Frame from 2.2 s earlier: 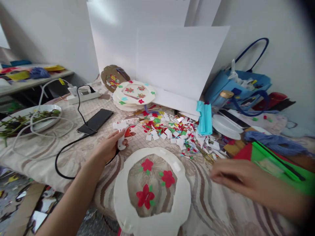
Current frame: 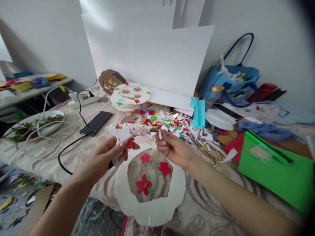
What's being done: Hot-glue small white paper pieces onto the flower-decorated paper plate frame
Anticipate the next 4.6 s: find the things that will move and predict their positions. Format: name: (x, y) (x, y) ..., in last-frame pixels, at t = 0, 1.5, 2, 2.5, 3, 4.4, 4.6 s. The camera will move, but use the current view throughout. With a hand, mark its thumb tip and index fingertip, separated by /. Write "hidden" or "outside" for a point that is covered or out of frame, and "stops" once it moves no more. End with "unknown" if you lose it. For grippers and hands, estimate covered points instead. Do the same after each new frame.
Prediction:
white hot glue gun with orange trigger: (123, 134) (129, 138) (130, 139) (129, 140) (129, 139) (113, 132) (114, 134)
small white paper piece: (160, 135) (166, 137) (167, 137) (167, 139) (167, 141) (159, 138) (149, 141)
left hand: (125, 143)/(132, 147) (132, 148)/(125, 157) (133, 148)/(124, 158) (131, 150)/(124, 160) (131, 150)/(126, 158) (114, 131)/(117, 130) (115, 132)/(116, 132)
right hand: (161, 135)/(162, 134) (169, 138)/(168, 136) (169, 138)/(169, 135) (169, 139)/(168, 137) (169, 140)/(168, 138) (159, 137)/(159, 137) (150, 140)/(149, 142)

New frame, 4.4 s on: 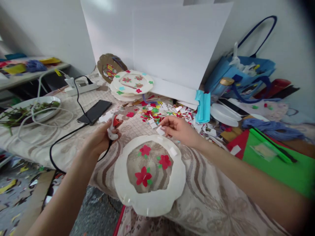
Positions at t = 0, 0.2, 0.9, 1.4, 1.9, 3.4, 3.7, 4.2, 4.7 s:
small white paper piece: (160, 130) (150, 133) hidden hidden hidden hidden hidden hidden hidden
right hand: (161, 129)/(161, 129) (151, 132)/(150, 134) (148, 135)/(145, 140) (149, 135)/(147, 141) stops

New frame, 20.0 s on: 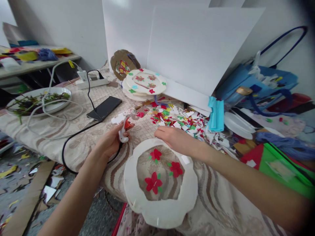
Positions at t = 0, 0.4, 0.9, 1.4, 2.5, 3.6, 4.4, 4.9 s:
white hot glue gun with orange trigger: (123, 123) (123, 123) (123, 123) (124, 123) (125, 147) (149, 110) (148, 113) (149, 113)
small white paper square: hidden hidden hidden hidden hidden hidden (191, 135) (191, 128)
left hand: (125, 123)/(128, 123) (125, 123)/(127, 121) (124, 124)/(128, 123) (124, 125)/(128, 123) (134, 153)/(130, 155) (152, 110)/(154, 108) (150, 115)/(153, 117) (151, 116)/(152, 120)
right hand: (165, 137)/(160, 142) (182, 134)/(178, 136) (202, 158)/(196, 159) (199, 162)/(195, 161) (201, 172)/(194, 155) (222, 163)/(212, 158) (191, 137)/(191, 135) (195, 129)/(190, 124)

